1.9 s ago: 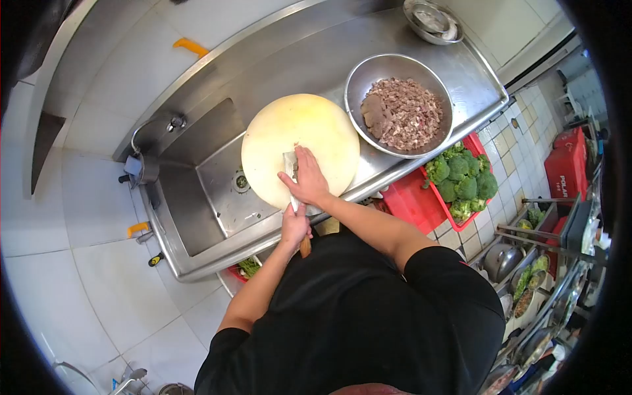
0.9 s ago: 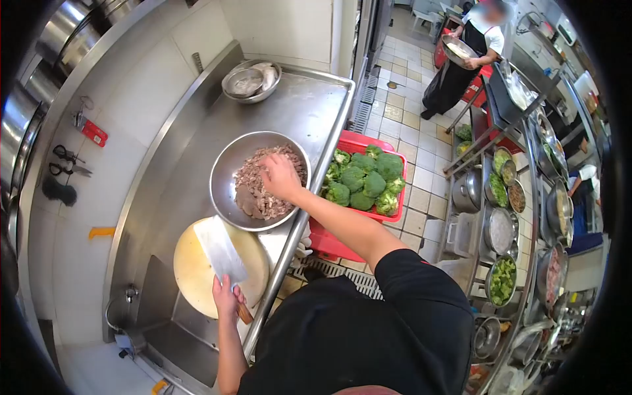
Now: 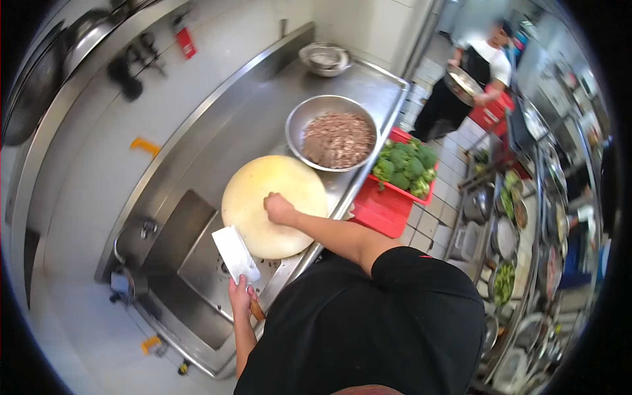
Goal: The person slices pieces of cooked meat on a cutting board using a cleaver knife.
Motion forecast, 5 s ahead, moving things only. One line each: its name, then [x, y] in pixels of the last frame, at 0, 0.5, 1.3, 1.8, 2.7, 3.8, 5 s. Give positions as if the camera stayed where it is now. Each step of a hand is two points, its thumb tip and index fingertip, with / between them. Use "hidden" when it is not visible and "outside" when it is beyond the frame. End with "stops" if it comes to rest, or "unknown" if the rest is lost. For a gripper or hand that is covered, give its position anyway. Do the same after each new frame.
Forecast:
cleaver with wooden handle: [237, 257] [236, 230] [263, 210] stops
black-handled scissors: [148, 55] [148, 55] [148, 55] [148, 55] [148, 55] [216, 165] [225, 163]
left hand: [243, 275]/[244, 275] [237, 246]/[236, 245] [273, 242]/[265, 227] stops
right hand: [272, 210]/[271, 208] [288, 195]/[279, 190] [300, 130]/[295, 119] [193, 92]/[190, 89] [156, 43]/[153, 44] [212, 155]/[213, 146] [346, 49]/[342, 46]

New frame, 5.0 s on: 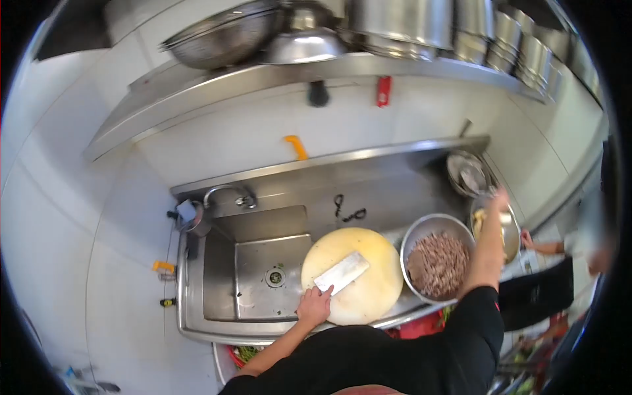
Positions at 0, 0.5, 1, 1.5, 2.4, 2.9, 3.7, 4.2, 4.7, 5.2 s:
cleaver with wooden handle: [341, 275] [341, 275] [340, 276] [341, 275] [342, 275] [343, 275] [355, 282] [355, 282] [355, 282] [339, 279]
small metal peeler: [490, 195] [521, 255] [520, 253] [530, 253] [524, 269] [517, 278] [524, 259] [522, 254] hidden hidden
left hand: [328, 301]/[331, 287] [329, 301]/[332, 287] [329, 302]/[333, 288] [329, 303]/[333, 288] [330, 303]/[333, 287] [329, 304]/[332, 287] outside outside [355, 339]/[344, 332] [322, 313]/[320, 304]
right hand: [502, 188]/[500, 183] [527, 245]/[525, 243] [526, 247]/[523, 248] [528, 251]/[525, 250] [531, 263]/[528, 266] [522, 271]/[520, 274] [528, 257]/[527, 262] [524, 249]/[522, 252] [512, 264]/[508, 267] [474, 152]/[471, 140]

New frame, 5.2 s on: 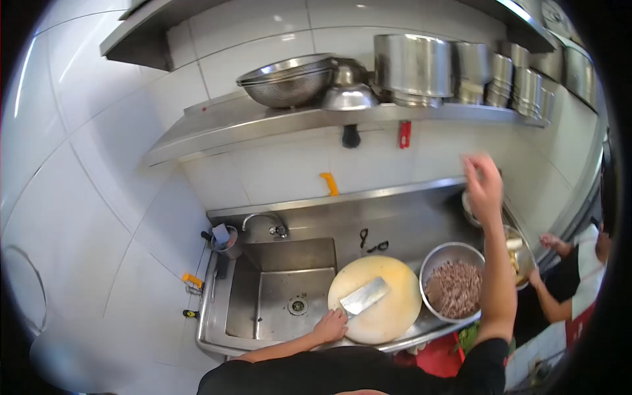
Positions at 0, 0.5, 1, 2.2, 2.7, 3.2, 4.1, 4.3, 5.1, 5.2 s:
cleaver with wooden handle: [363, 298] [363, 297] [363, 295] [372, 296] [371, 297] [370, 285] [355, 324] [358, 313] [350, 297] [348, 297]
large piece of cooked meat: [434, 289] [434, 289] [434, 289] [434, 289] [434, 289] [434, 289] [445, 274] [435, 271] [374, 308] [369, 306]
small steel bowl: hidden hidden hidden [509, 251] [526, 250] stops

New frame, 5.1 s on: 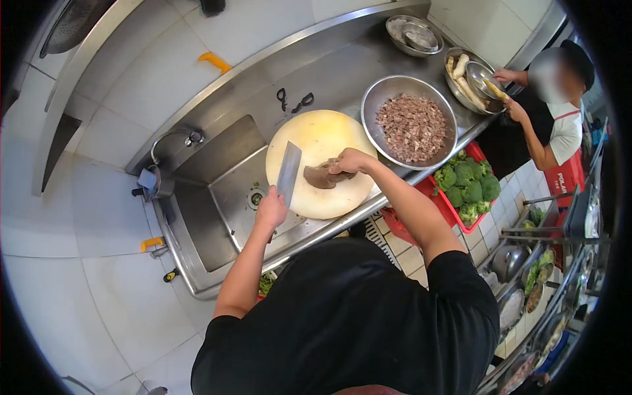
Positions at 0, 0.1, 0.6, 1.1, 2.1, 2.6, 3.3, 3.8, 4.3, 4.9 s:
cleaver with wooden handle: [288, 176] [287, 176] [284, 177] [277, 160] [294, 149] [294, 152] [280, 175] [306, 147] [322, 182] [331, 198]
large piece of cooked meat: [324, 175] [318, 175] [304, 149] [322, 160] [327, 161] [327, 161] [321, 155] [329, 162] [320, 147] [320, 147]
thin strip of cooked meat: hidden hidden hidden hidden hidden hidden hidden hidden [347, 168] [375, 166]
left hand: [282, 197]/[276, 194] [281, 197]/[274, 193] [279, 197]/[272, 192] [273, 189]/[272, 174] [289, 187]/[282, 159] [287, 189]/[280, 169] [274, 193]/[274, 194] [297, 165]/[300, 165] [315, 197]/[318, 196] [318, 217]/[311, 210]
right hand: [331, 171]/[338, 168] [327, 167]/[331, 164] [312, 145]/[312, 143] [329, 159]/[339, 162] [484, 97]/[498, 92] [457, 98]/[471, 93] [321, 154]/[330, 156] [327, 148]/[333, 150] [346, 149]/[349, 154] [376, 150]/[375, 150]

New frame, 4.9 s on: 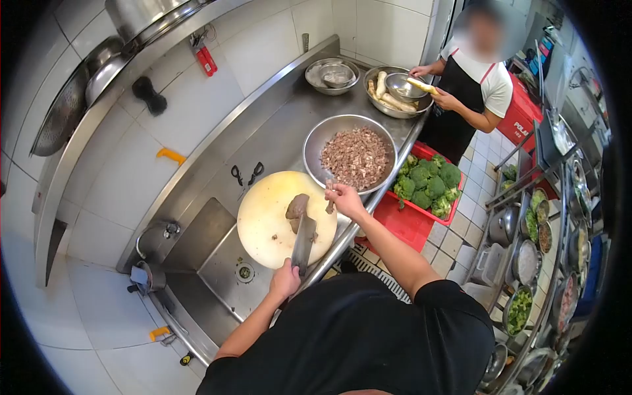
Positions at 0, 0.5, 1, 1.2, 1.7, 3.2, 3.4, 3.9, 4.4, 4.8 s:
cleaver with wooden handle: [303, 246] [279, 224] [285, 224] [285, 228] [286, 241] [289, 245] [292, 235] [293, 239] [286, 261] [270, 233]
thin strip of cooked meat: [330, 204] [292, 219] [301, 236] [295, 241] [295, 242] [297, 245] [297, 245] [298, 244] [296, 242] [292, 245]
left hand: [297, 266]/[290, 262] [276, 245]/[269, 244] [278, 249]/[274, 248] [277, 252]/[274, 252] [279, 266]/[275, 264] [280, 266]/[274, 266] [285, 258]/[279, 257] [286, 264]/[280, 263] [281, 283]/[276, 282] [266, 260]/[261, 257]
right hand: [326, 191]/[325, 191] [297, 219]/[293, 213] [306, 228]/[302, 224] [301, 234]/[300, 232] [301, 237]/[299, 234] [305, 239]/[301, 237] [305, 239]/[300, 237] [304, 239]/[301, 237] [302, 241]/[299, 237] [304, 243]/[292, 232]

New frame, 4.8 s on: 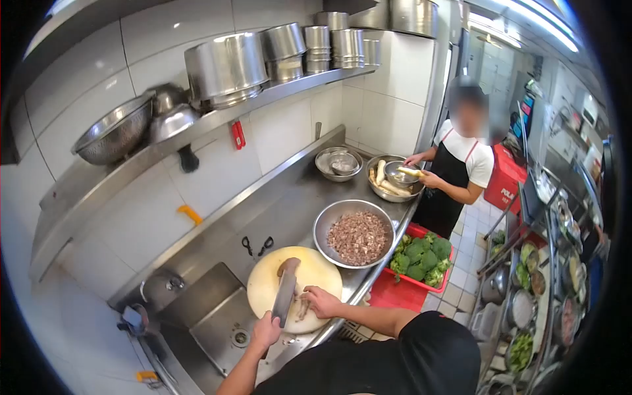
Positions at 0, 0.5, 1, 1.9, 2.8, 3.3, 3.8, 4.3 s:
cleaver with wooden handle: [284, 296] [281, 289] [285, 289] [288, 287] stops
left hand: [279, 319]/[273, 317] [272, 302]/[268, 301] [276, 305]/[272, 302] [279, 307]/[273, 304] [279, 305]/[274, 301] [279, 305]/[274, 301] [279, 305]/[274, 302] [279, 293]/[276, 287]
right hand: [312, 308]/[302, 298] [309, 310]/[308, 306] [312, 306]/[312, 302] [309, 311]/[306, 301] [356, 271]/[359, 261] [358, 275]/[363, 264] [360, 277]/[364, 264] [362, 263]/[376, 244]

